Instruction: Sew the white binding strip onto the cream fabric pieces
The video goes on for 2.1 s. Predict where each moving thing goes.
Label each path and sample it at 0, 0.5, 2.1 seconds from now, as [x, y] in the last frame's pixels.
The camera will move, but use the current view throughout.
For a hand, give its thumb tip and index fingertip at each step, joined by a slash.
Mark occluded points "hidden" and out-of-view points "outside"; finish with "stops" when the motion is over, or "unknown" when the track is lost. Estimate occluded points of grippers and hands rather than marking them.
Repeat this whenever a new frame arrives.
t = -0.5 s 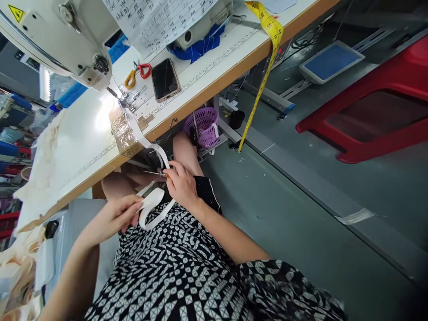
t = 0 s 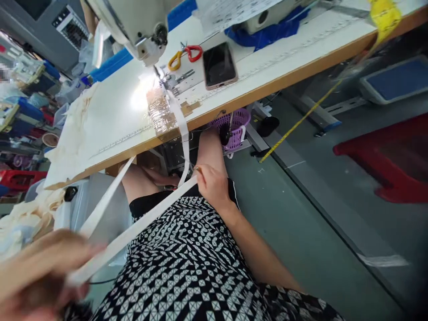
white binding strip: [150, 217] [189, 177] [169, 177]
wooden-handled awl: [197, 171] [208, 170] [187, 163]
right hand: [198, 173]/[191, 171] [204, 172]/[202, 172] [181, 169]/[189, 172]

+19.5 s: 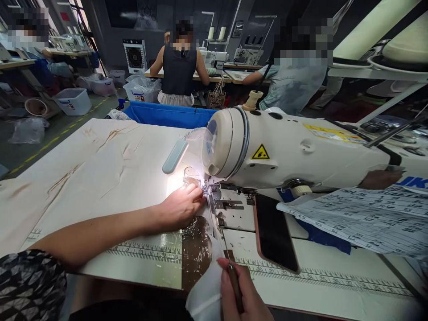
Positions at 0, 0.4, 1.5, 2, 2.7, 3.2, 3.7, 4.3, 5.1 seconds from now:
wooden-handled awl: hidden [230, 261] [220, 236] [223, 234] [209, 248] [219, 228] [218, 225] [216, 223] [217, 220]
cream fabric piece: [211, 254] [209, 254] [203, 244] [201, 236] [193, 242] [198, 230] stops
left hand: [202, 205]/[199, 208] [199, 205]/[202, 206] [197, 206]/[202, 205] [199, 203]/[198, 205] [201, 197]/[198, 200] [203, 195]/[199, 199] [203, 196]/[200, 198] [203, 196]/[200, 199] [197, 194]/[199, 199]

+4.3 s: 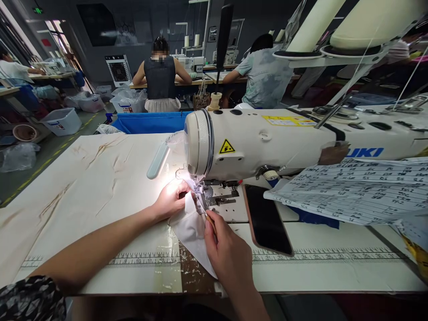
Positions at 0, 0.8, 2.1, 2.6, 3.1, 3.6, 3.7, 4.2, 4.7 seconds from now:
wooden-handled awl: [209, 219] [208, 216] hidden [223, 257] [216, 248] [209, 237] [206, 234] [205, 234] [219, 241]
cream fabric piece: [191, 227] [193, 228] [200, 252] [200, 249] [202, 245] [198, 232] [197, 229] [190, 224] [199, 226]
left hand: [194, 196]/[192, 199] [189, 195]/[191, 199] [189, 221]/[201, 207] [194, 220]/[200, 204] [195, 227]/[201, 207] [194, 224]/[199, 207] [193, 221]/[198, 205] [189, 204]/[192, 201] [195, 221]/[199, 210]

